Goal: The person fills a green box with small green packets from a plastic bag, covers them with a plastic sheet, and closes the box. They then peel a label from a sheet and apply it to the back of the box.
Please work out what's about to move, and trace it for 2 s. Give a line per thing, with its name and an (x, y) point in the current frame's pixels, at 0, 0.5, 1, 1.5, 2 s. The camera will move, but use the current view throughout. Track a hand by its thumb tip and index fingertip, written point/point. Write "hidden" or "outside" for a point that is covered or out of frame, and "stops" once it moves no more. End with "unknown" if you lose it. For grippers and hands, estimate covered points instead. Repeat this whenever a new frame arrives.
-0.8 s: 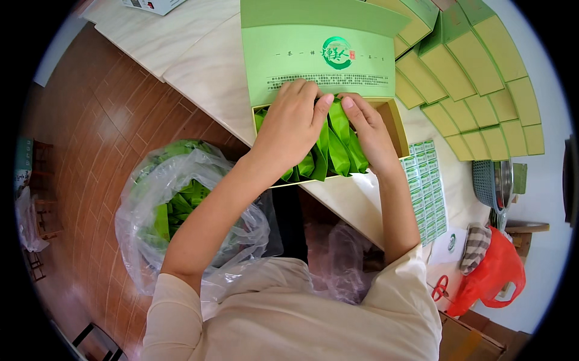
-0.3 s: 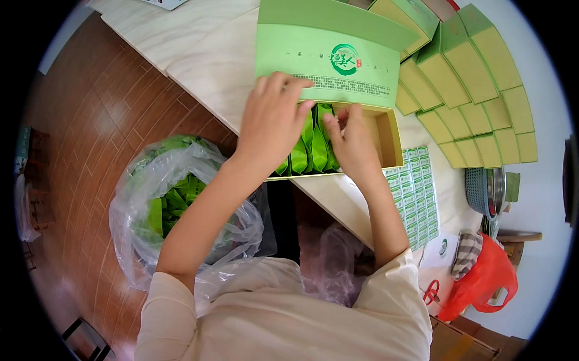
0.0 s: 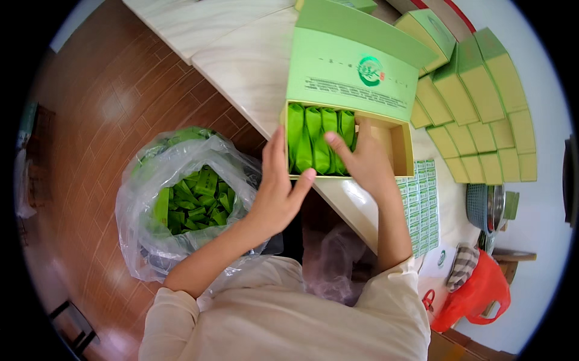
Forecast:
bunch of small green packets: (319, 140) (331, 135) stops
small green packet: hidden hidden hidden (235, 220) (188, 242)
left hand: (312, 173)/(280, 128) (328, 183)/(291, 134) (177, 217)/(184, 207) (220, 258)/(214, 264) (180, 228)/(187, 215)
right hand: (329, 135)/(358, 112) (328, 124)/(358, 104) (211, 216)/(209, 207) (234, 215)/(236, 207) (193, 256)/(187, 250)

